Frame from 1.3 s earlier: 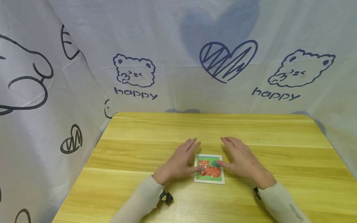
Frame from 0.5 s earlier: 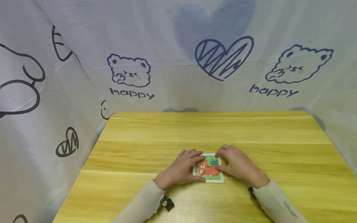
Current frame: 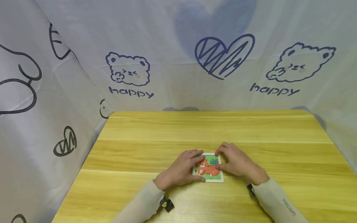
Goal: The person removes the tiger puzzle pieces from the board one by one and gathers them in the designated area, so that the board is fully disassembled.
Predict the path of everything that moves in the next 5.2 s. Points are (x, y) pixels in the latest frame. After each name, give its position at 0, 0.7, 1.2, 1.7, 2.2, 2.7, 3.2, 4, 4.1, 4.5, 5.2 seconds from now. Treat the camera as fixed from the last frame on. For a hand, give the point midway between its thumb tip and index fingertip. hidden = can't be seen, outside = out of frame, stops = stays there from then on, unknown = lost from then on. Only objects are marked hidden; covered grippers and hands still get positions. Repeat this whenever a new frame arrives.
green puzzle piece with teal leaf: (214, 159) (214, 159) (214, 159) (214, 160) (214, 160) (215, 156) (228, 158) stops
right hand: (212, 159) (212, 159) (212, 159) (212, 158) (213, 157) (214, 152) (225, 153) (224, 151) (222, 152) (215, 161) (213, 165)

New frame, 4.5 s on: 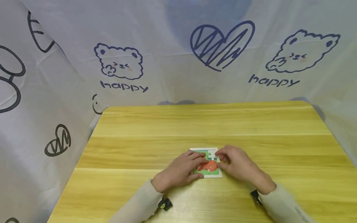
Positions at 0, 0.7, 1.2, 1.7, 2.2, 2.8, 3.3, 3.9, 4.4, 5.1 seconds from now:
orange and teal puzzle piece: (213, 163) (213, 163) (212, 162) (212, 161) (224, 158) (236, 156) (239, 152) stops
right hand: (213, 158) (211, 161) (212, 158) (213, 156) (224, 152) (236, 150) (238, 148) (230, 149) (225, 152) (217, 157)

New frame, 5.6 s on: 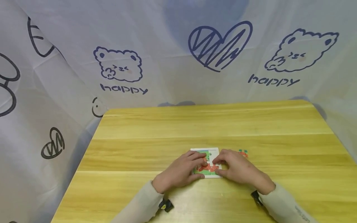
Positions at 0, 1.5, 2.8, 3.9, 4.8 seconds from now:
orange and green corner puzzle piece: (214, 170) (222, 160) (254, 152) stops
right hand: (211, 165) (220, 155) (248, 146) (244, 144) (209, 154)

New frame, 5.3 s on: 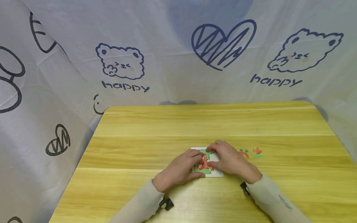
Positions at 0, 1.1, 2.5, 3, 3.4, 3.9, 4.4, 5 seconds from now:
green puzzle piece with blue edge: (205, 153) (205, 153) (205, 152) (230, 149) (236, 160) (236, 166) (235, 165) hidden
right hand: (205, 155) (205, 154) (207, 148) (230, 146) (236, 156) (234, 162) (233, 161) (218, 157)

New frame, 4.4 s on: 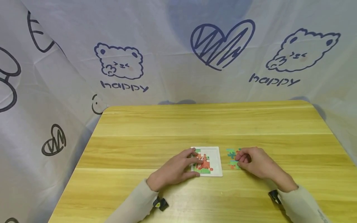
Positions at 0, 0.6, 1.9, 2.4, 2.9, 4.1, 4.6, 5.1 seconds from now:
orange puzzle piece with white markings: (205, 162) (205, 162) (205, 161) (205, 161) (216, 161) (248, 165) stops
right hand: (232, 161) (218, 156) (201, 159) (202, 155) (215, 157) (244, 159) (245, 160) (235, 162)

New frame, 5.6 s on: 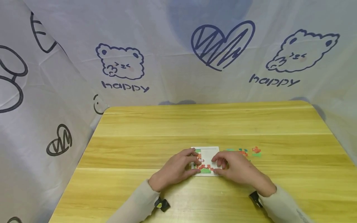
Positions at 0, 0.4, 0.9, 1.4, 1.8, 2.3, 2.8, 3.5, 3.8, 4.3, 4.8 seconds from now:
orange and green edge puzzle piece: (206, 170) (206, 170) (206, 169) (206, 169) (213, 164) (228, 165) (248, 163) (261, 165) stops
right hand: (210, 165) (204, 168) (204, 168) (206, 164) (212, 161) (226, 161) (245, 157) (257, 157) (257, 157) (239, 156) (207, 156)

